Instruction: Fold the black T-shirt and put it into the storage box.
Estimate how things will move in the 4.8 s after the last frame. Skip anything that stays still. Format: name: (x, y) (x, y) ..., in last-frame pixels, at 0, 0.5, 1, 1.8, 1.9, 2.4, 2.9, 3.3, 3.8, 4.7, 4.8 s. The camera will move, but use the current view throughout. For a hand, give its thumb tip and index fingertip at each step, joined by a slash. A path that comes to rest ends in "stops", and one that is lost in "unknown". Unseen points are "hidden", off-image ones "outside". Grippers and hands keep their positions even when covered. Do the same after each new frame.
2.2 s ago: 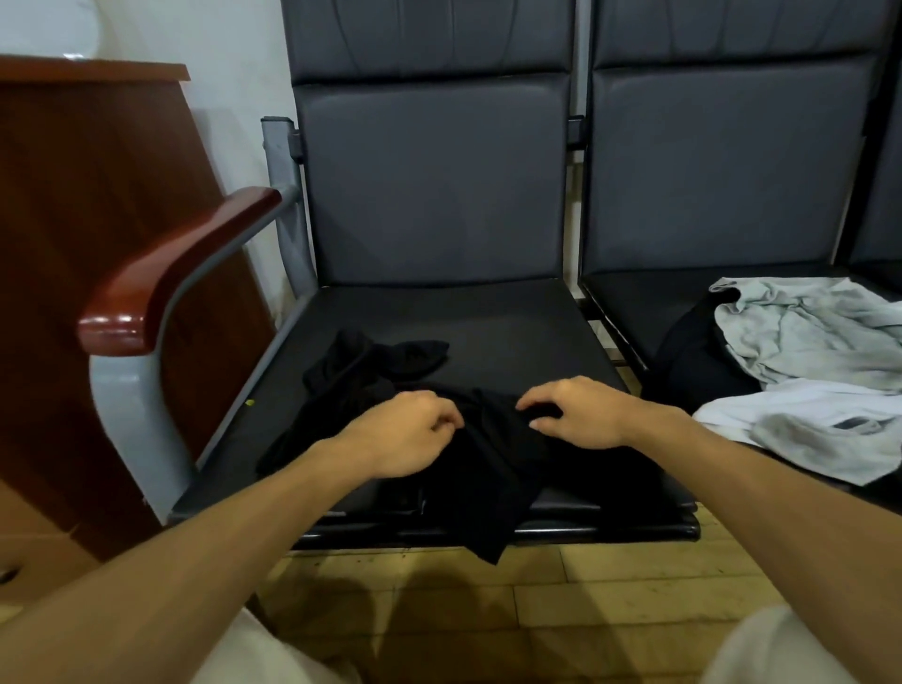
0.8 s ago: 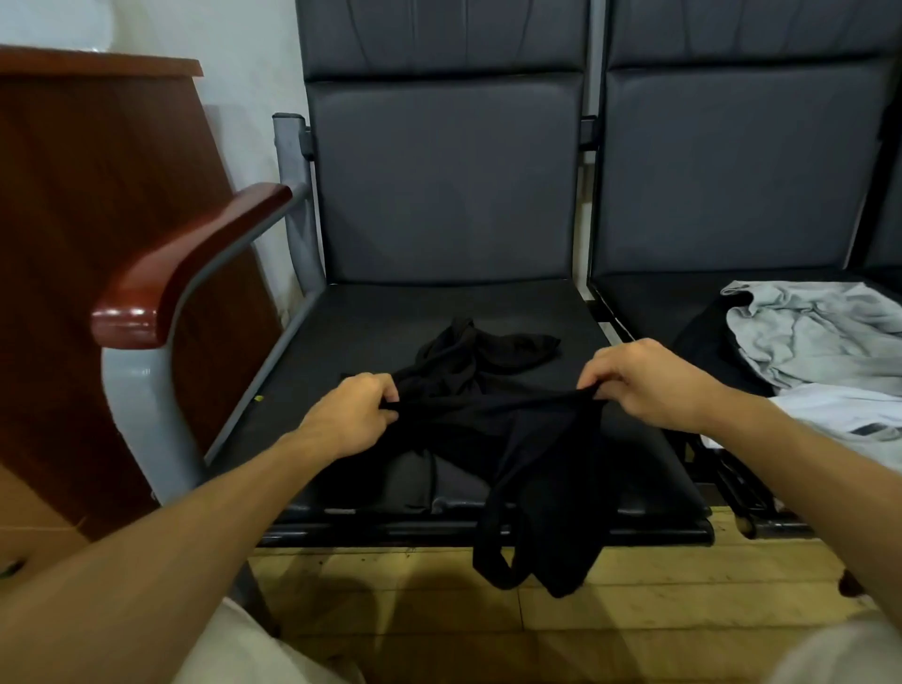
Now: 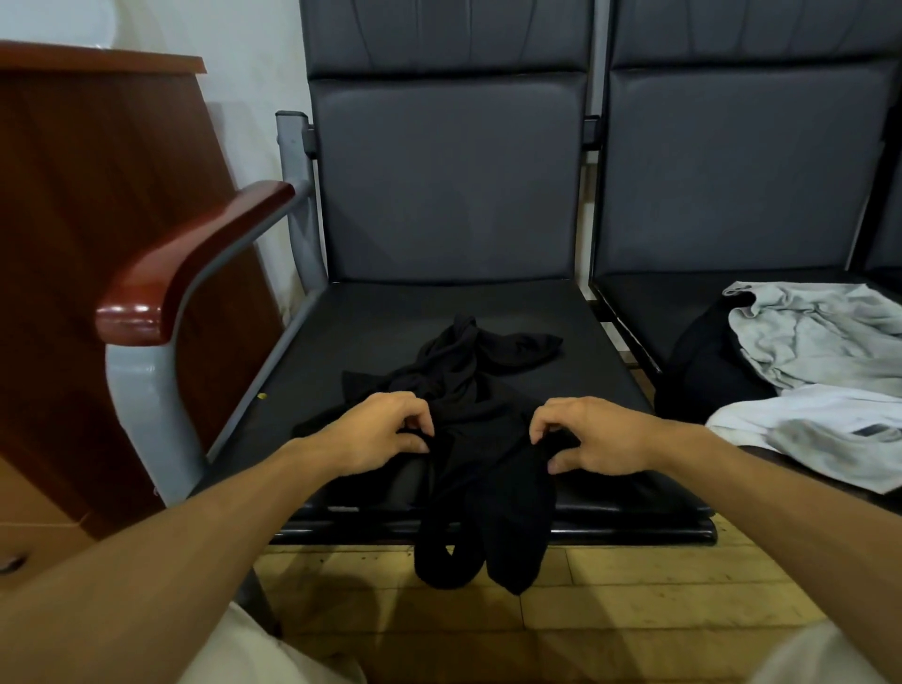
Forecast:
black T-shirt: (482, 437) (471, 401) (472, 418) (492, 424) (477, 416) (460, 410) (463, 417) (499, 430) (501, 481) (533, 455) (535, 450)
left hand: (426, 450)/(434, 440) (380, 348)/(394, 355) (375, 390)/(384, 399) (465, 379)/(480, 386) (451, 371)/(464, 386) (406, 360)/(409, 372) (389, 325)/(398, 341) (487, 368)/(495, 393) (362, 411)/(384, 405) (374, 465)/(365, 453) (376, 440)/(366, 439)
right hand: (545, 468)/(526, 446) (569, 328)/(547, 330) (559, 338)/(534, 348) (512, 366)/(499, 352) (508, 407)/(502, 381) (548, 364)/(536, 345) (522, 371)/(525, 368) (581, 368)/(561, 371) (593, 400)/(563, 415) (665, 325)/(648, 323) (665, 328)/(647, 324)

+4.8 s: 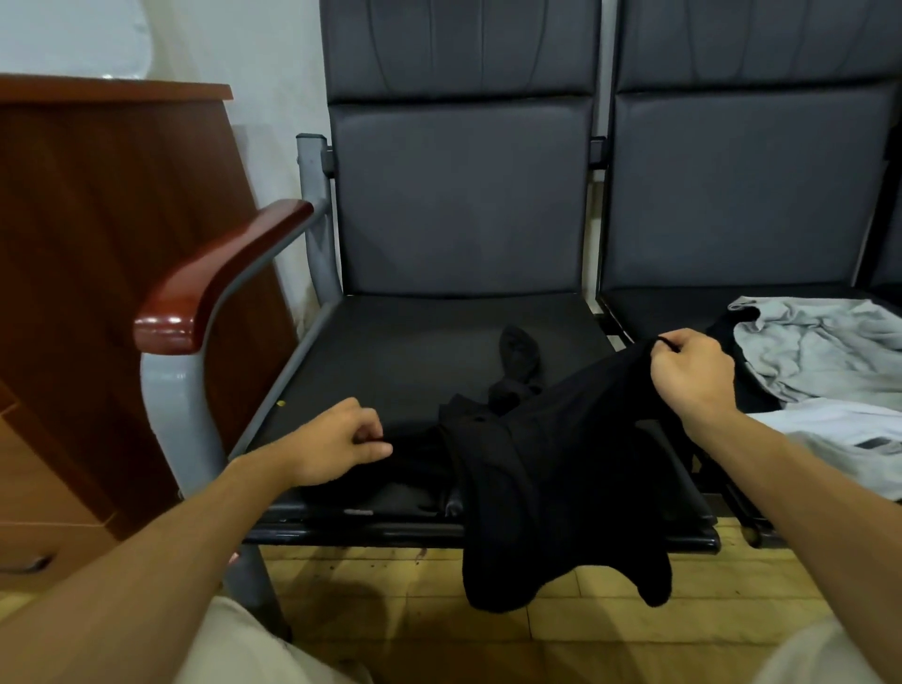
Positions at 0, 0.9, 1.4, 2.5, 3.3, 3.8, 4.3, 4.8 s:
black T-shirt: (543, 458) (502, 462) (502, 419) (519, 374) (476, 433) (476, 435) (468, 431) (475, 421)
left hand: (390, 447)/(380, 446) (347, 371)/(351, 375) (380, 268)/(391, 286) (218, 36)/(256, 68) (298, 194)/(287, 203) (369, 272)/(358, 273) (380, 295)/(379, 280) (409, 403)/(419, 388)
right hand: (668, 342)/(652, 338) (613, 369)/(600, 364) (620, 270)/(591, 268) outside (662, 193)/(669, 191) (564, 278)/(577, 271) (541, 302)/(554, 285) (523, 393)/(521, 359)

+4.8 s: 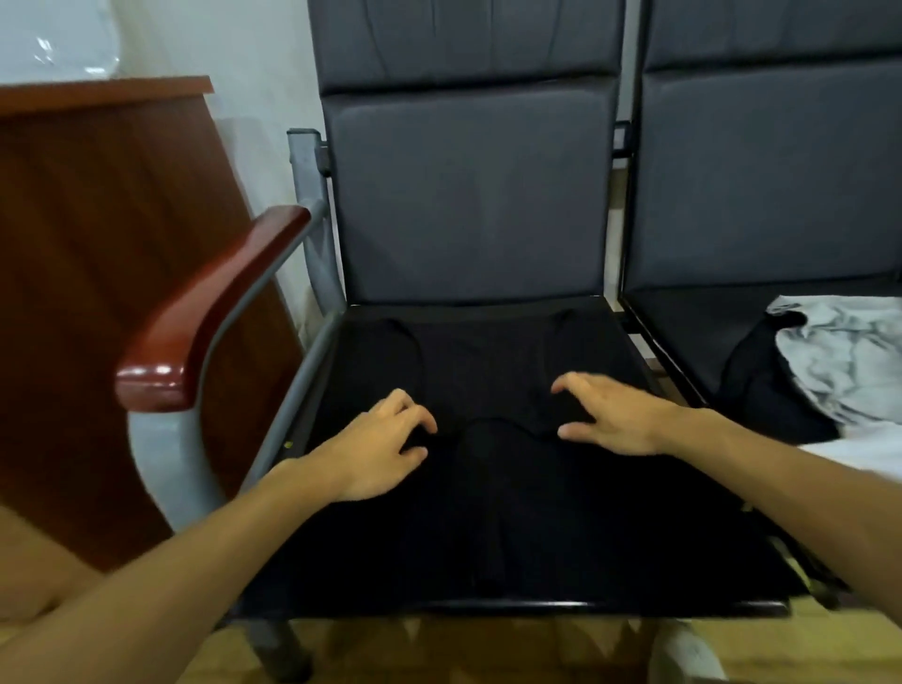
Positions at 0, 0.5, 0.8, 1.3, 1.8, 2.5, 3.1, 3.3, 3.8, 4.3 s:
black T-shirt: (493, 451) (493, 451) (501, 455) (497, 419) (485, 415) (488, 408) (487, 409) (485, 420) (499, 492) (491, 455)
left hand: (430, 447)/(440, 427) (448, 628)/(452, 563) (421, 559)/(433, 544) (439, 500)/(431, 490) (307, 458)/(315, 454) (304, 479)/(305, 449) (329, 443)/(343, 450) (334, 435)/(359, 447) (332, 474)/(354, 480) (292, 365)/(313, 381)
right hand: (556, 428)/(550, 386) (624, 618)/(611, 550) (627, 592)/(614, 557) (598, 487)/(605, 481) (644, 427)/(659, 422) (685, 396)/(671, 416) (678, 403)/(666, 403) (645, 425)/(634, 435) (662, 490)/(659, 513) (653, 337)/(652, 333)

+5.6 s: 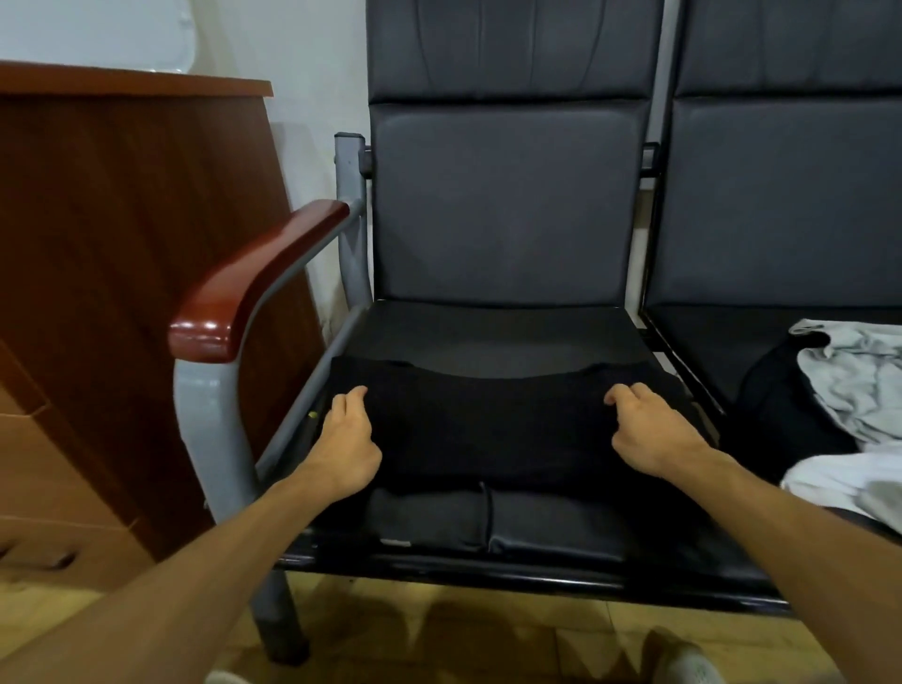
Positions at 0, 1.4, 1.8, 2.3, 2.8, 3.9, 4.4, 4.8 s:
black T-shirt: (496, 430) (481, 454) (476, 455) (562, 458) (571, 467) (478, 472) (474, 474) (464, 442)
left hand: (362, 444)/(361, 386) (338, 443)/(296, 418) (349, 428)/(329, 423) (481, 350)/(480, 360) (708, 404)/(689, 391) (402, 431)/(413, 412) (410, 444)/(381, 435) (406, 436)/(393, 423)
right hand: (618, 429)/(607, 398) (491, 441)/(531, 445) (493, 431)/(518, 438) (638, 379)/(642, 395) (856, 410)/(851, 413) (559, 445)/(594, 471) (527, 449)/(551, 439) (513, 388)/(533, 370)

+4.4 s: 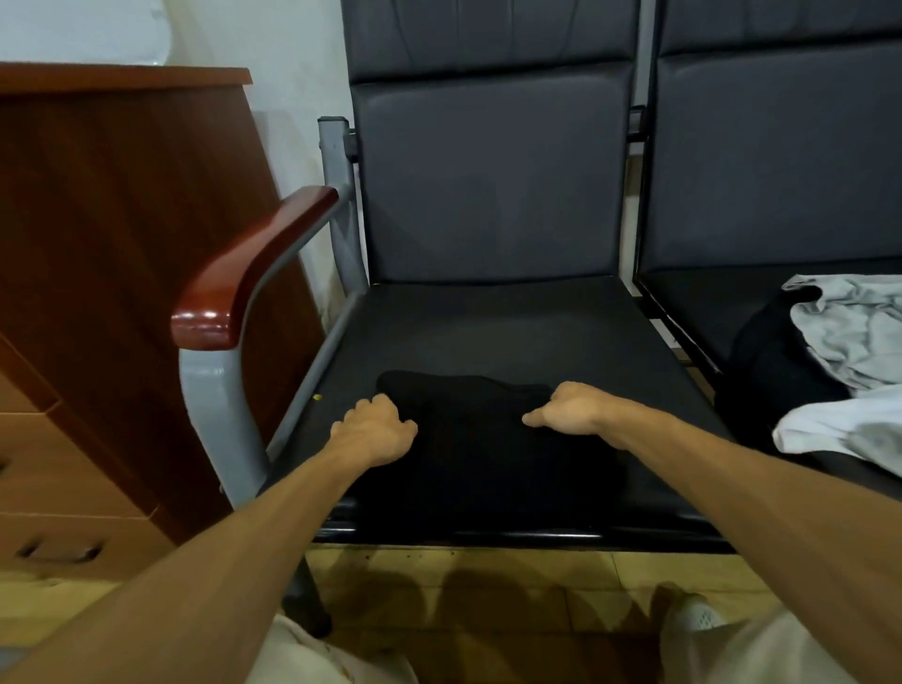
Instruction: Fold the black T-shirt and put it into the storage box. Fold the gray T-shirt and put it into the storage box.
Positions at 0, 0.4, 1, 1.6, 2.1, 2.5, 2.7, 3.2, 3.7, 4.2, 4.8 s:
black T-shirt: (479, 448) (468, 418) (276, 409) outside outside outside outside hidden hidden hidden hidden
left hand: (413, 418)/(384, 412) (408, 408)/(395, 399) outside outside outside outside (226, 541)/(248, 520) (577, 393)/(588, 392) (677, 406)/(693, 410) (786, 397)/(818, 409) (856, 425)/(885, 428)
right hand: (526, 414)/(549, 405) (509, 356)/(528, 338) (172, 389)/(177, 341) outside outside (71, 629)/(69, 622) (332, 454)/(321, 447) (639, 383)/(632, 377) (803, 406)/(837, 387) outside outside

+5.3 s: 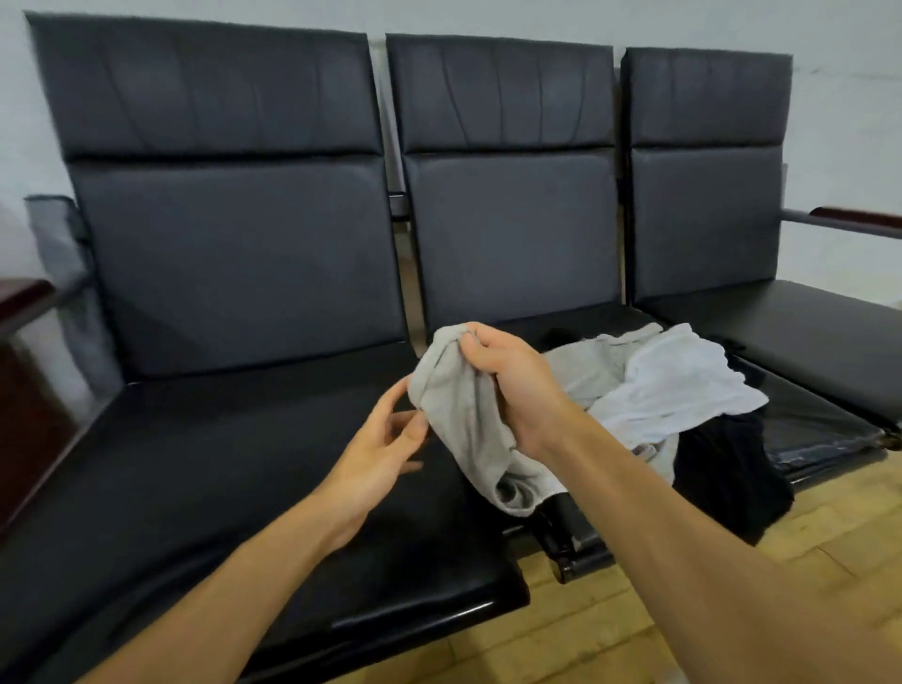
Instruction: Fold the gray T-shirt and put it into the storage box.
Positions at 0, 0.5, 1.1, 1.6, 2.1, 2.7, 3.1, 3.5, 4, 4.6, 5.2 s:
gray T-shirt: (479, 416) (269, 499) (182, 554) (225, 541) (257, 510) (282, 475) (276, 457) (248, 470) (249, 487) (249, 481) (258, 535)
left hand: (431, 412)/(429, 374) (263, 440)/(290, 438) (81, 478)/(87, 446) (265, 556)/(259, 517) (216, 439)/(218, 463) (214, 435)/(235, 431) (197, 419)/(219, 423) (158, 405)/(174, 403) (109, 470)/(86, 449) (263, 457)/(269, 468) (258, 536)/(261, 548)
right hand: (456, 338)/(434, 346) (323, 347)/(293, 351) (326, 477)/(316, 479) (326, 565)/(312, 537) (367, 469)/(374, 471) (308, 479)/(312, 467) (284, 497)/(299, 498) (279, 454)/(291, 452) (305, 491)/(298, 489) (293, 454)/(299, 437) (279, 495)/(295, 531)

